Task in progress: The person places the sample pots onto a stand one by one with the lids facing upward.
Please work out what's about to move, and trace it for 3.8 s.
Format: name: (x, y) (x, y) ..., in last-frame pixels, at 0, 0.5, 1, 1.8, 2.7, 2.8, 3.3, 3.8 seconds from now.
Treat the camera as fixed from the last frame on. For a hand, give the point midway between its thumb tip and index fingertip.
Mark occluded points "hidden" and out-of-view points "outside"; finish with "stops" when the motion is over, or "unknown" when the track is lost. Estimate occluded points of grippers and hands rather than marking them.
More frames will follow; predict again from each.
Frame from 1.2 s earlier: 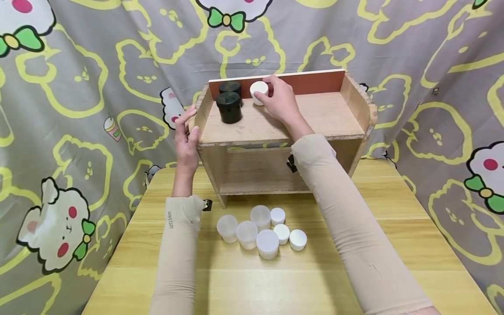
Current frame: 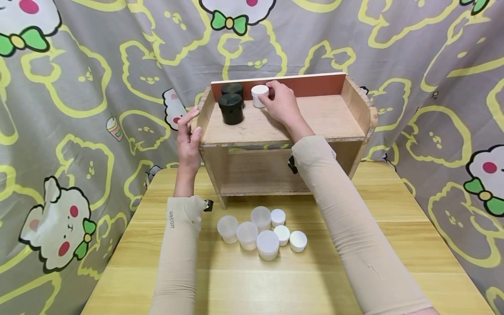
right hand: (264, 88) (264, 87) (269, 86) (270, 145) (293, 219) (294, 223) (295, 236) (293, 238)

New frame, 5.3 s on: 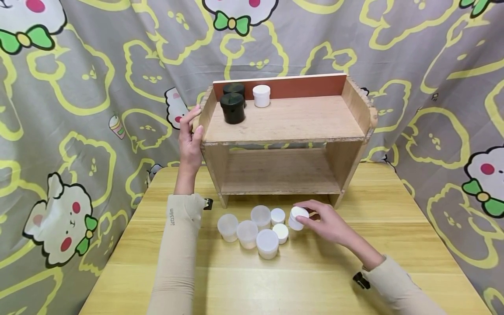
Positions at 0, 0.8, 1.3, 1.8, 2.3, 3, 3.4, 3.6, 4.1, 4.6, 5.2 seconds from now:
small white lidded pot: (298, 218) (297, 209) (297, 202) (295, 192) (290, 174) (281, 147) (274, 128) (270, 122) (266, 104) stops
right hand: (297, 214) (295, 206) (295, 198) (294, 187) (289, 169) (279, 140) (271, 122) (266, 114) (264, 94) stops

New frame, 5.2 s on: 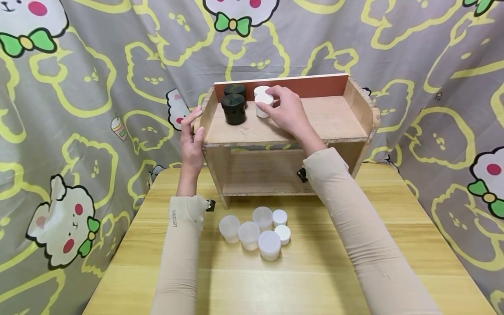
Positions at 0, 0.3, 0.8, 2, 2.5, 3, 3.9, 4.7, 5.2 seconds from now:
right hand: (263, 97) (263, 99) (264, 100) (265, 100) (271, 97) (275, 110) (281, 174) (280, 207) (281, 214)

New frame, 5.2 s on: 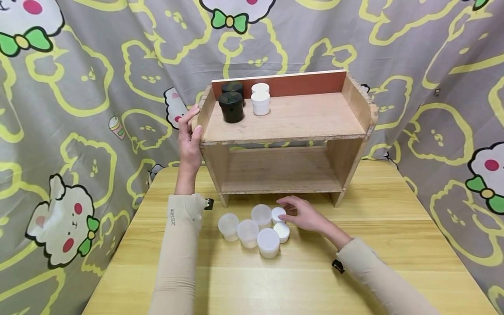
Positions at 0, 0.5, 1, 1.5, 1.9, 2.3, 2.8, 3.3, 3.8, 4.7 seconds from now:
small white lidded pot: (278, 215) (278, 215) (278, 215) (279, 212) (279, 211) (279, 208) (279, 206) (278, 200) (277, 195) (290, 158)
right hand: (279, 212) (276, 215) (276, 214) (277, 211) (277, 209) (277, 205) (276, 203) (275, 198) (274, 191) (291, 152)

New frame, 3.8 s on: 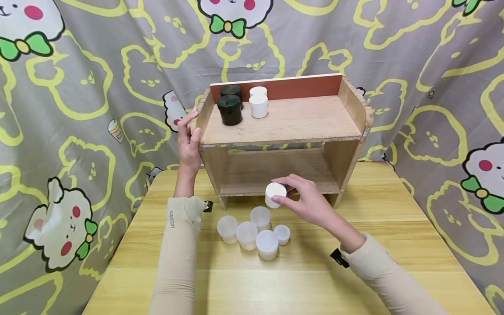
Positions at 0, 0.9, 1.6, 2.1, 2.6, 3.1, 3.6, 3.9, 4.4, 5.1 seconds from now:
small white lidded pot: (275, 195) (287, 158) (291, 105) (282, 89) (279, 88) (277, 93) (276, 96) stops
right hand: (273, 192) (289, 153) (290, 96) (281, 79) (278, 78) (278, 83) (277, 86) stops

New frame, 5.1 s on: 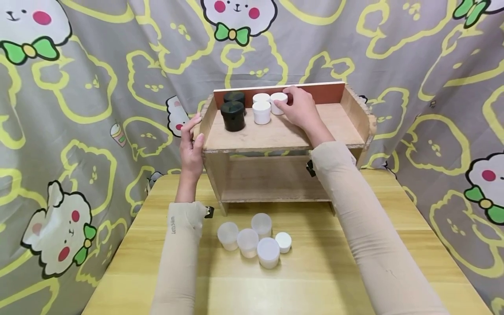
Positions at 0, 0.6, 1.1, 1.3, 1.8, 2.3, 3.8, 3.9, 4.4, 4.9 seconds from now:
small white lidded pot: (283, 242) (283, 242) (283, 242) (283, 242) (283, 242) (283, 242) (285, 227) (285, 225) (284, 217) (290, 200)
right hand: (281, 95) (285, 90) (278, 128) (278, 156) (275, 211) (280, 235) (282, 232) (282, 229) (281, 220) (286, 202)

